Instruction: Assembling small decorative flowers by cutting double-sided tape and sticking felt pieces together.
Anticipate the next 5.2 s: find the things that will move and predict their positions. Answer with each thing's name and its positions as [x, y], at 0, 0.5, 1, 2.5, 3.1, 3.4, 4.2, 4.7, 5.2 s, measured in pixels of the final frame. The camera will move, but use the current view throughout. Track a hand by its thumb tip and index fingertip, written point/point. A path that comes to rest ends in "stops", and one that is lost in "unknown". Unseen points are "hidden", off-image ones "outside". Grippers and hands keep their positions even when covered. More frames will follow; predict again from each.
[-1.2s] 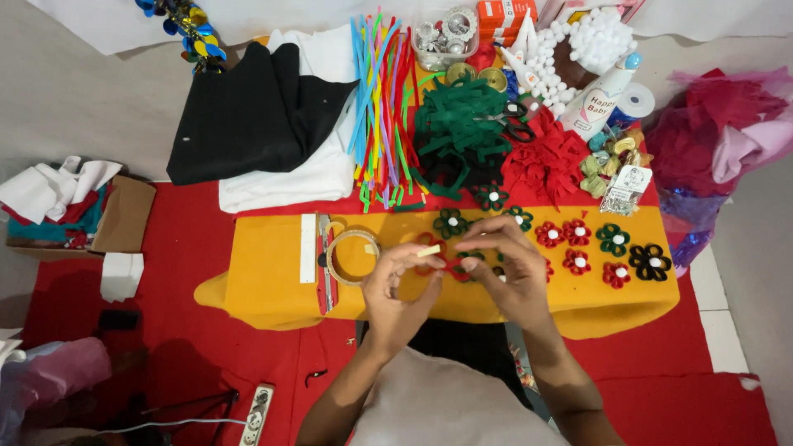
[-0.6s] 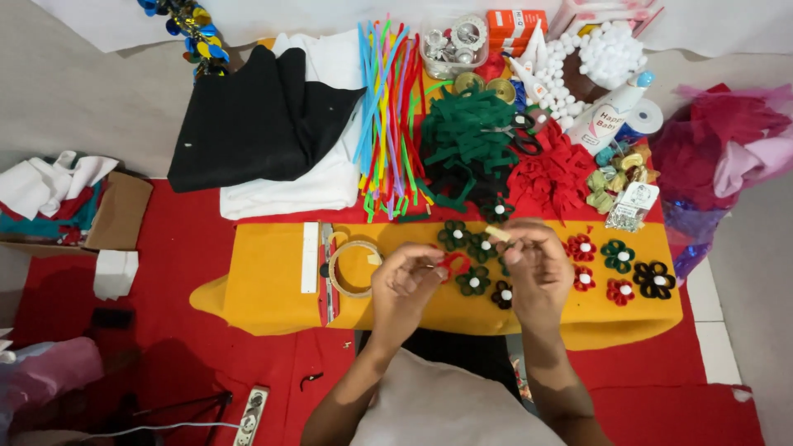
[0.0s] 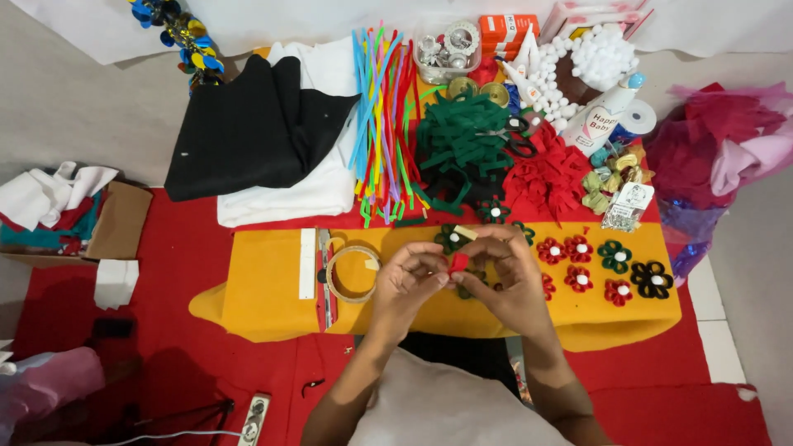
red felt strip: [457, 263] [431, 245] [434, 255] [434, 278] [452, 289] [453, 284] [450, 277] [443, 284] [442, 284]
small piece of double-sided tape: [465, 232] [469, 266] hidden hidden hidden hidden hidden hidden hidden
left hand: [450, 278]/[441, 248] [430, 258]/[426, 236] [450, 268]/[435, 238] [448, 285]/[441, 273] [467, 300]/[455, 281] [464, 300]/[455, 278] [443, 281]/[443, 254] [450, 284]/[454, 277] [446, 279]/[453, 275]
right hand: [449, 279]/[477, 230] [470, 268]/[479, 266] [448, 263]/[454, 269] [459, 276]/[459, 274] [470, 287]/[469, 287] [466, 288]/[466, 283] [470, 276]/[467, 276] [458, 281]/[457, 277] [455, 281]/[457, 270]

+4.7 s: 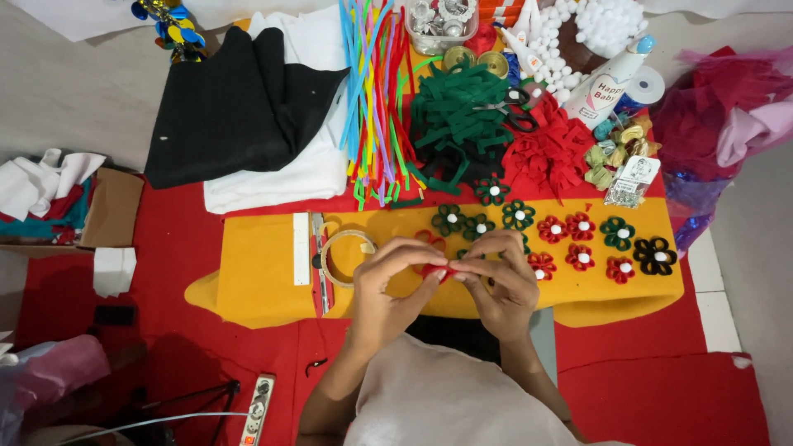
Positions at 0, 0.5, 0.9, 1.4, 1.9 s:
red felt strip: [437, 269] [437, 269] [433, 263] [426, 246] [379, 224]
roll of double-sided tape: [348, 258] [348, 258] [348, 258] [348, 258] [332, 270]
left hand: [444, 269]/[448, 262] [441, 264]/[447, 260] [434, 260]/[437, 253] [380, 284]/[348, 231] [358, 293]/[318, 239]
right hand: [453, 266]/[453, 261] [451, 265]/[453, 254] [445, 264]/[445, 253] [432, 248]/[436, 240] [393, 235]/[395, 230]

